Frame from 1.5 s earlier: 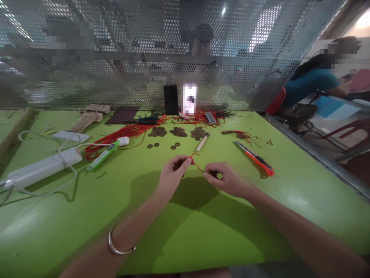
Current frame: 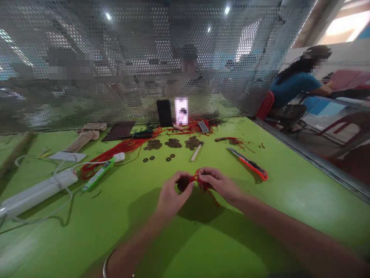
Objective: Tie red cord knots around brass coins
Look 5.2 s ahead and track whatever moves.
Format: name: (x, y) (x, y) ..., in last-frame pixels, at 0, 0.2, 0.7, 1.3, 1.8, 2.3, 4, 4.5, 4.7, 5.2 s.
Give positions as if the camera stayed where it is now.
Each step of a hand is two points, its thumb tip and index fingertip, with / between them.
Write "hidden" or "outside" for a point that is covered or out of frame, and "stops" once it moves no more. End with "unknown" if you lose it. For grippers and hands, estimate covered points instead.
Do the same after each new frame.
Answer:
brass coin charm with red cord: (187, 181) (188, 182) (187, 185) (189, 185) (192, 183) (191, 184) (198, 176) (201, 173) (202, 172) (205, 176)
left hand: (193, 184)/(193, 180) (194, 186)/(195, 183) (194, 188)/(194, 182) (196, 188)/(197, 185) (198, 190)/(195, 178) (194, 187)/(195, 182) unknown
right hand: (198, 176)/(198, 181) (196, 181)/(197, 184) (196, 182)/(197, 185) (198, 189)/(199, 185) (199, 182)/(200, 184) (199, 184)/(202, 184) (205, 175)/(206, 174) (208, 174)/(210, 171) (209, 172)/(210, 169) (217, 175)/(216, 173)

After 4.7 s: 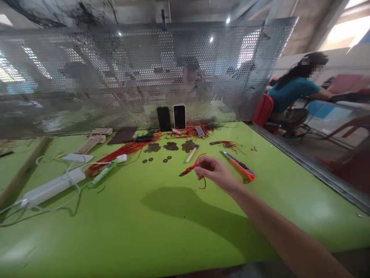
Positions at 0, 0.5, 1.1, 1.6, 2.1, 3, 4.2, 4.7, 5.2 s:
brass coin charm with red cord: (189, 170) (191, 173) (185, 178) (185, 189) (179, 191) (183, 192) (182, 194) stops
right hand: (194, 170)/(197, 168) (200, 172)/(201, 171) (202, 171)/(203, 167) unknown

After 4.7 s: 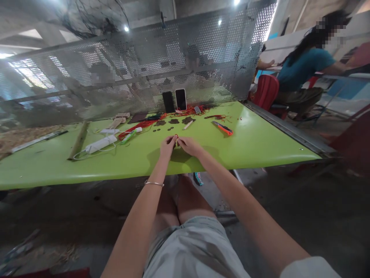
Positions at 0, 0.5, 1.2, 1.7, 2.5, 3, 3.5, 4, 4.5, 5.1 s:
right hand: (177, 140)/(178, 146) (182, 134)/(178, 135) (179, 141)/(183, 138) (180, 141)/(182, 137) (181, 137)/(178, 137) (183, 135)/(181, 136) (181, 135)/(182, 137) (188, 125)/(186, 128) (178, 138)/(181, 144) (179, 140)/(181, 142)

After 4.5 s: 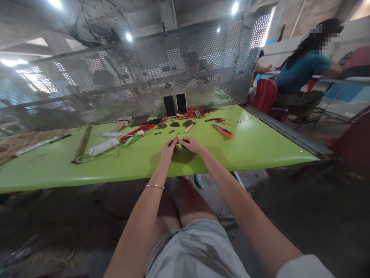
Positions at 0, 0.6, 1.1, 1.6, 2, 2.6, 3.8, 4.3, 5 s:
brass coin charm with red cord: (176, 144) (175, 144) (176, 144) (178, 145) (178, 144) (178, 144) (188, 125) stops
left hand: (177, 139)/(177, 141) (176, 139)/(176, 139) (177, 139)/(178, 141) (180, 140)/(181, 142) (179, 140)/(180, 141) (183, 143)/(182, 142) (193, 126)/(192, 124) stops
right hand: (179, 141)/(182, 147) (180, 143)/(181, 145) (181, 140)/(181, 143) (179, 141)/(180, 143) (181, 140)/(182, 142) (182, 140)/(182, 142) (194, 121)/(197, 125) stops

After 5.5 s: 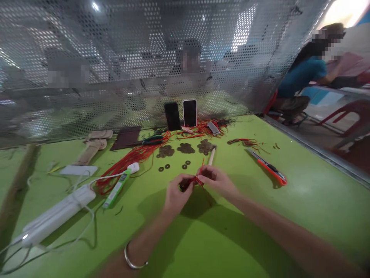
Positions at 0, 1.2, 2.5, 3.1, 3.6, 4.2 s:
brass coin charm with red cord: (188, 182) (198, 185) (199, 185) (199, 188) (195, 189) (195, 187)
left hand: (194, 182)/(194, 179) (201, 188)/(203, 185) (201, 189)/(204, 184) (204, 188)/(205, 189) (202, 189)/(204, 184) (201, 188)/(203, 185)
right hand: (197, 176)/(198, 176) (213, 184)/(205, 183) (212, 181)/(208, 180) (210, 189)/(205, 183) (202, 203)/(204, 211) (214, 178)/(208, 192)

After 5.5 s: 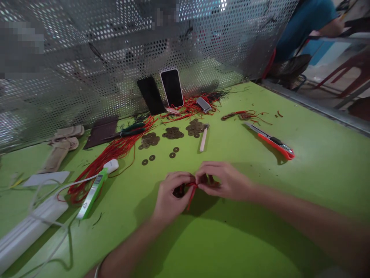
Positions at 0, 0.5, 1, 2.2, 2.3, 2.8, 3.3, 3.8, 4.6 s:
brass coin charm with red cord: (185, 186) (184, 184) (179, 178) (182, 180) (184, 185) (184, 180) stops
left hand: (194, 187)/(198, 182) (192, 185)/(195, 180) (187, 176)/(188, 173) (189, 180)/(190, 180) (194, 184)/(195, 184) (190, 180)/(193, 178) (192, 183)/(195, 179) (189, 182)/(188, 176) (191, 185)/(191, 177)
right hand: (200, 187)/(196, 186) (198, 180)/(196, 180) (195, 185)/(194, 185) (195, 176)/(194, 176) (195, 174)/(194, 176) (196, 177)/(191, 173) (195, 179)/(195, 180) (198, 175)/(198, 179) (195, 181)/(197, 184)

